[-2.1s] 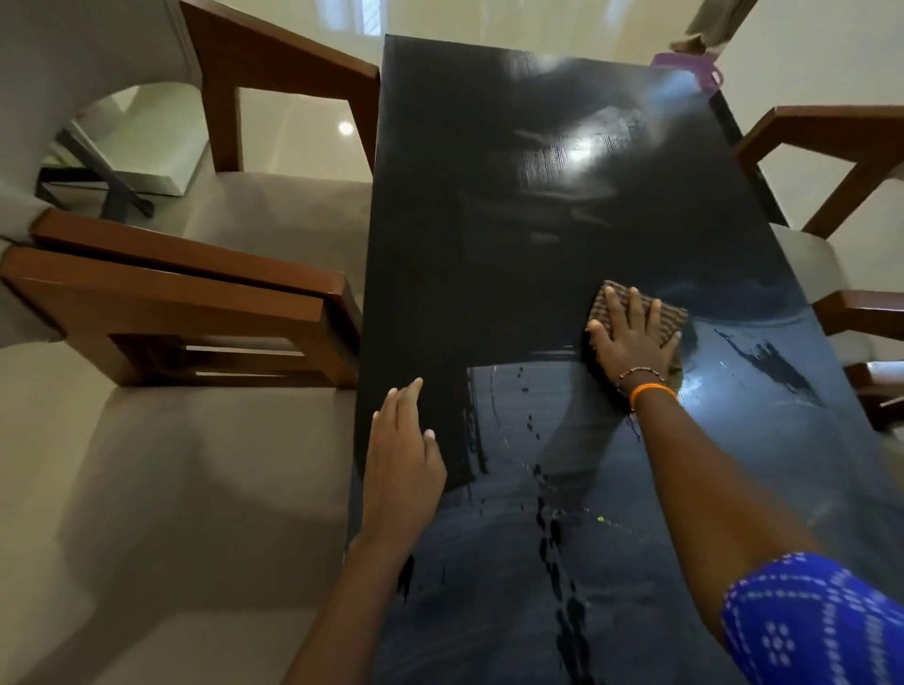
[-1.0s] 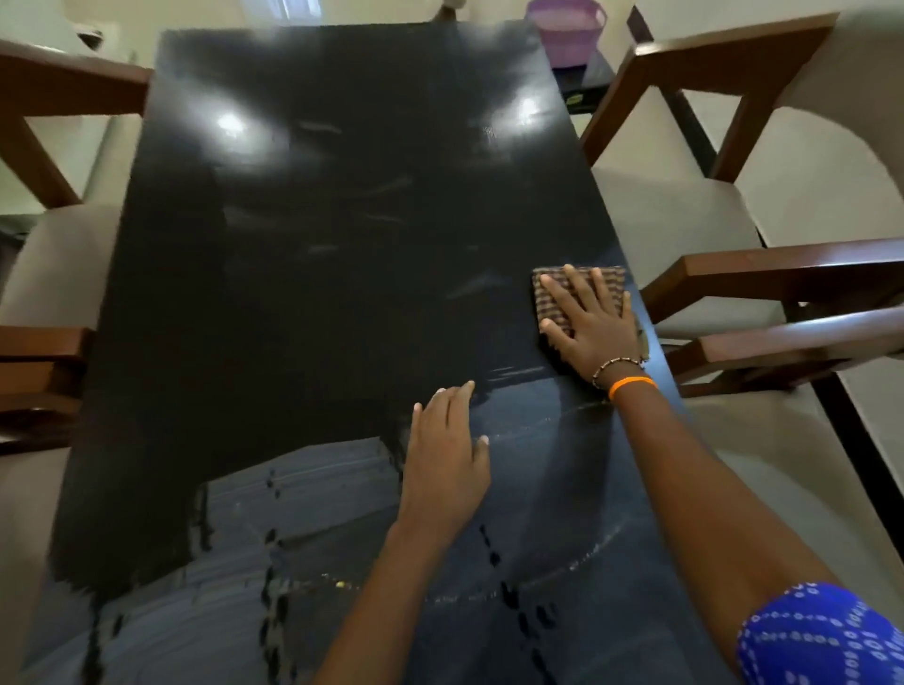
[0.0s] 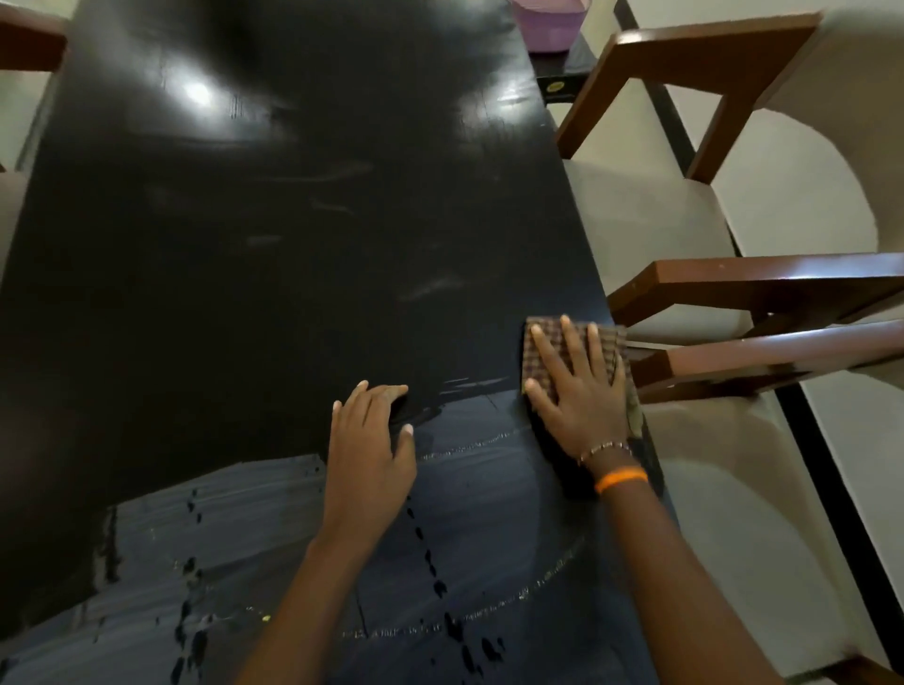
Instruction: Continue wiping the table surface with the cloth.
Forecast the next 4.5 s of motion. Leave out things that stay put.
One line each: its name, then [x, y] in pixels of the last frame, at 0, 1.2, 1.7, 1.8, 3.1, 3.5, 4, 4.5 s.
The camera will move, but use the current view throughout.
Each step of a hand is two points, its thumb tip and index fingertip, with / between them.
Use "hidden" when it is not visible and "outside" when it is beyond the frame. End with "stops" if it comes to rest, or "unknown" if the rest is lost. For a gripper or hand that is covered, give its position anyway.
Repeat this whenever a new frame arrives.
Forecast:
brown checkered cloth: [576, 367] [513, 382] outside outside outside [388, 493] [620, 460] [620, 586]
left hand: [403, 422]/[405, 383] [238, 522]/[221, 455] outside outside outside [229, 680]/[230, 609] [463, 663]/[458, 596] outside/[457, 628]
right hand: [530, 381]/[540, 325] [464, 395]/[490, 342] outside outside outside [356, 524]/[358, 458] [592, 465]/[611, 414] [566, 589]/[597, 525]

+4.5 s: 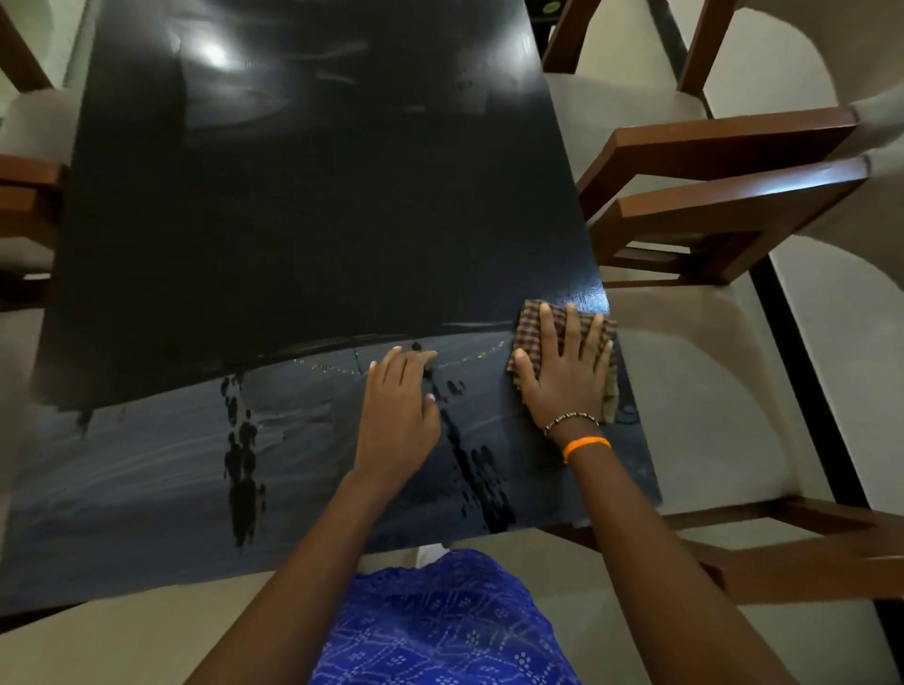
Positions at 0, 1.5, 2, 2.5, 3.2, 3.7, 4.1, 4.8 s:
brown checkered cloth: [564, 350] [134, 441] [313, 407] [57, 518] [190, 508] [117, 552] [354, 524] [218, 366]
left hand: [426, 394]/[431, 352] outside outside/[10, 535] [5, 622]/[37, 585] outside/[3, 598] [29, 622]/[55, 599] [112, 615]/[147, 627] [147, 502]/[162, 485]
right hand: [521, 353]/[548, 308] [109, 483]/[99, 422] [280, 413]/[300, 362] [27, 576]/outside [138, 532]/[168, 462] [99, 616]/[62, 562] [334, 567]/[333, 497] [177, 398]/[170, 346]

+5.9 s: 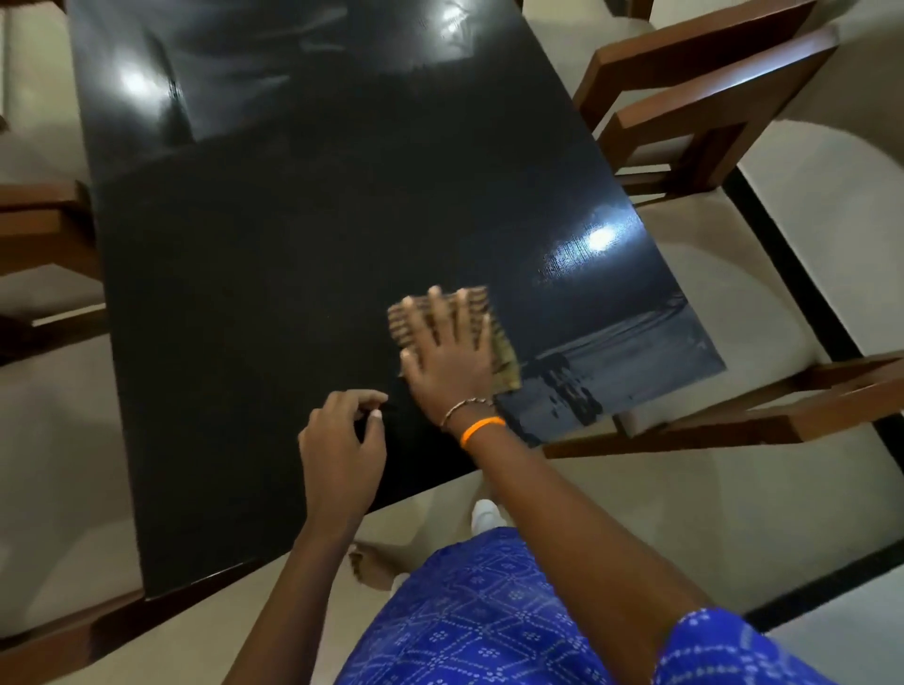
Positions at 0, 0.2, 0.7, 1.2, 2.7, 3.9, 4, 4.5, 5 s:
brown checkered cloth: [449, 332] [410, 388] [658, 314] [597, 181] [551, 414] [490, 460] [419, 490] [63, 683] [189, 566]
left hand: [377, 413]/[387, 397] [361, 422]/[369, 409] [507, 390]/[518, 367] [561, 356]/[572, 339] [447, 508]/[439, 452] [366, 552]/[362, 494] [299, 577]/[285, 520] outside/[48, 677] [142, 683]/[147, 647]
right hand: [408, 356]/[413, 302] [365, 435]/[347, 390] [625, 326]/[630, 282] [570, 188]/[577, 148] [530, 459]/[514, 406] [487, 478]/[508, 451] [414, 512]/[437, 479] outside/[82, 635] [174, 624]/[134, 581]

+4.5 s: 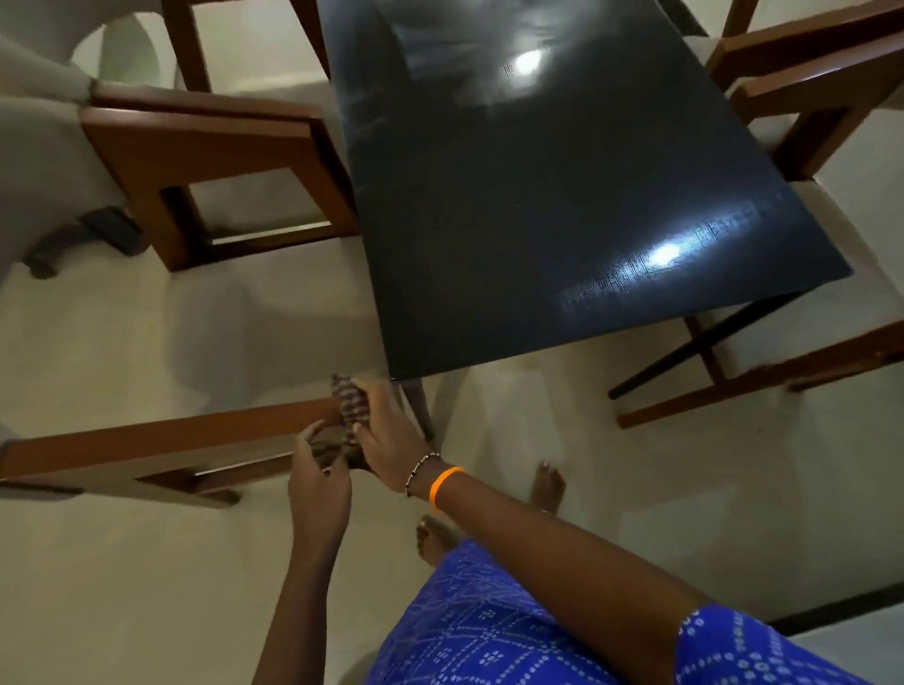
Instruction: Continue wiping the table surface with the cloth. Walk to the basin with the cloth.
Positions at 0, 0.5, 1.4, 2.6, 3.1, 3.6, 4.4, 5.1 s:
brown checkered cloth: [347, 414] [421, 362] [828, 270] outside outside outside outside outside
left hand: [340, 453]/[327, 418] [393, 433]/[398, 407] [730, 338]/[737, 337] outside outside outside outside outside
right hand: [366, 425]/[357, 386] [411, 401]/[380, 369] [818, 302]/[793, 268] outside outside outside outside outside

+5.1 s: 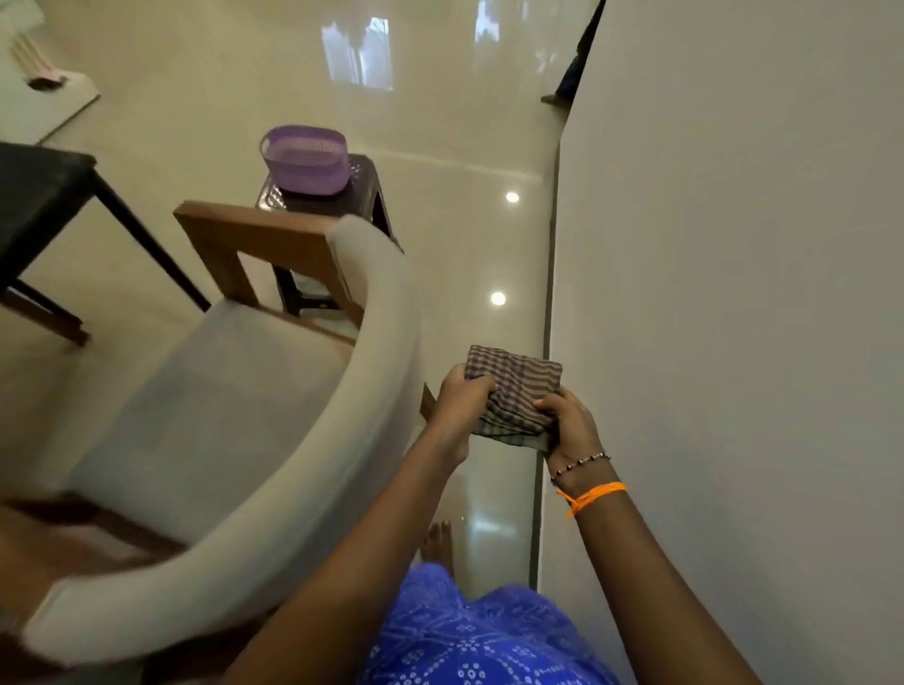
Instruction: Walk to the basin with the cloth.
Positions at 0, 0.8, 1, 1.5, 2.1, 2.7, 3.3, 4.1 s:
brown checkered cloth: [513, 395] [483, 126] [473, 106] [431, 35] [336, 6] [183, 20] [93, 57] [255, 108]
left hand: [489, 382]/[496, 368] [470, 128]/[464, 118] [458, 101]/[453, 100] [416, 31]/[415, 27] [328, 6]/[326, 4] [169, 10]/[168, 29] [95, 51]/[101, 74] [257, 92]/[272, 105]
right hand: [532, 407]/[524, 379] [506, 126]/[489, 123] [493, 103]/[477, 101] [445, 37]/[432, 34] outside/[330, 3] [184, 14]/[177, 23] [79, 53]/[74, 55] [240, 117]/[250, 118]

